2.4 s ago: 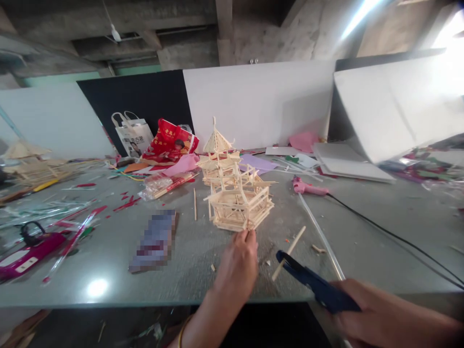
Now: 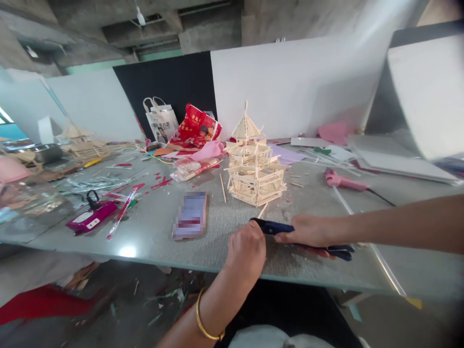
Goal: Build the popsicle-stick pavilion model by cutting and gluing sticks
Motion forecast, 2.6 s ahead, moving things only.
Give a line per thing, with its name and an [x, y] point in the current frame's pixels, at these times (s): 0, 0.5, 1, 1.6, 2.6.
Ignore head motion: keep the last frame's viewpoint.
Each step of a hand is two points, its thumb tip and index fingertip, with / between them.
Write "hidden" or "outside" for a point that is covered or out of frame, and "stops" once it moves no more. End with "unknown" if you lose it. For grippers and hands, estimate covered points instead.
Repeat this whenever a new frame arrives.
dark blue cutting pliers: [297, 236] [299, 235] [306, 236] [300, 226] [303, 181]
left hand: [249, 235]/[254, 236] [251, 232]/[255, 233] [254, 234]/[259, 235] [246, 225]/[246, 231] [222, 166]/[223, 171]
right hand: [277, 239]/[304, 248] [287, 242]/[306, 248] [291, 245]/[316, 248] [309, 237]/[321, 233] [286, 168]/[288, 169]

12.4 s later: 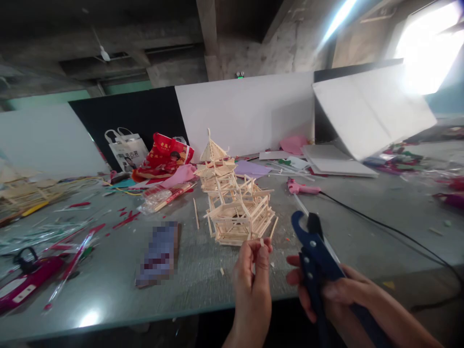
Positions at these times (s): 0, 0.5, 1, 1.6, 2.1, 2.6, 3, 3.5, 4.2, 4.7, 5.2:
dark blue cutting pliers: [323, 269] [287, 255] [312, 259] [286, 289] [283, 291] [282, 304] [269, 282] [308, 271] [268, 291] [263, 291] [259, 294]
short wooden stick piece: [262, 242] [250, 272] [256, 260] [254, 262] [258, 270] [262, 280] [234, 293] [259, 267] [242, 261] [238, 263] [234, 266]
left hand: [262, 248]/[268, 252] [257, 275]/[261, 282] [258, 266]/[261, 271] [257, 268]/[261, 276] [261, 269]/[263, 279] [265, 283]/[271, 293] [238, 294]/[246, 310] [262, 276]/[267, 274] [242, 273]/[246, 277] [239, 274]/[244, 279] [234, 278]/[238, 280]
right hand: [326, 282]/[295, 258] [289, 265]/[285, 257] [301, 274]/[299, 243] [296, 321]/[285, 268] [298, 327]/[281, 272] [290, 314]/[273, 321] [280, 281]/[279, 284] [291, 269]/[282, 260] [276, 317]/[262, 274] [269, 317]/[258, 281] [265, 323]/[257, 297]

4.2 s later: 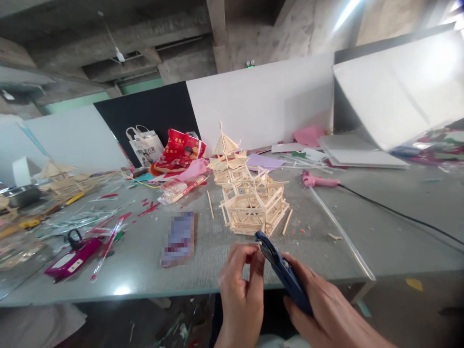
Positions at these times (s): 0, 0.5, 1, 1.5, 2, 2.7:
dark blue cutting pliers: [286, 275] [279, 275] [273, 278] [273, 281] stops
short wooden stick piece: [260, 246] [256, 248] [252, 251] [252, 255] stops
left hand: [260, 257]/[264, 261] [257, 258]/[262, 263] [252, 261]/[256, 264] [251, 264]/[257, 267] [250, 266]/[257, 270] [249, 267]/[256, 273]
right hand: [294, 298]/[279, 259] [287, 299]/[275, 266] [283, 303]/[274, 281] [284, 304]/[273, 285] [286, 307]/[282, 302] [286, 310]/[279, 298]

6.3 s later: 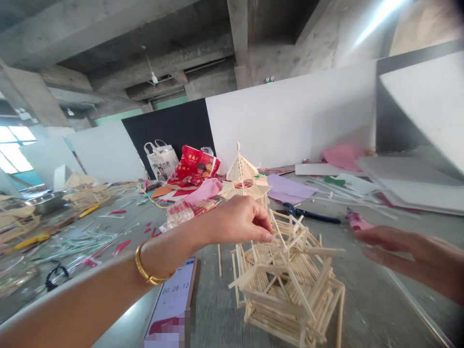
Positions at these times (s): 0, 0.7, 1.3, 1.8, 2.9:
short wooden stick piece: [274, 237] [272, 232] [273, 230] [297, 230] [280, 252]
left hand: [272, 241]/[274, 241] [268, 237]/[268, 241] [267, 236]/[271, 239] [286, 234]/[290, 241] [270, 264]/[280, 270]
right hand: [368, 255]/[355, 237] [380, 264]/[362, 243] [379, 270]/[361, 243] unknown

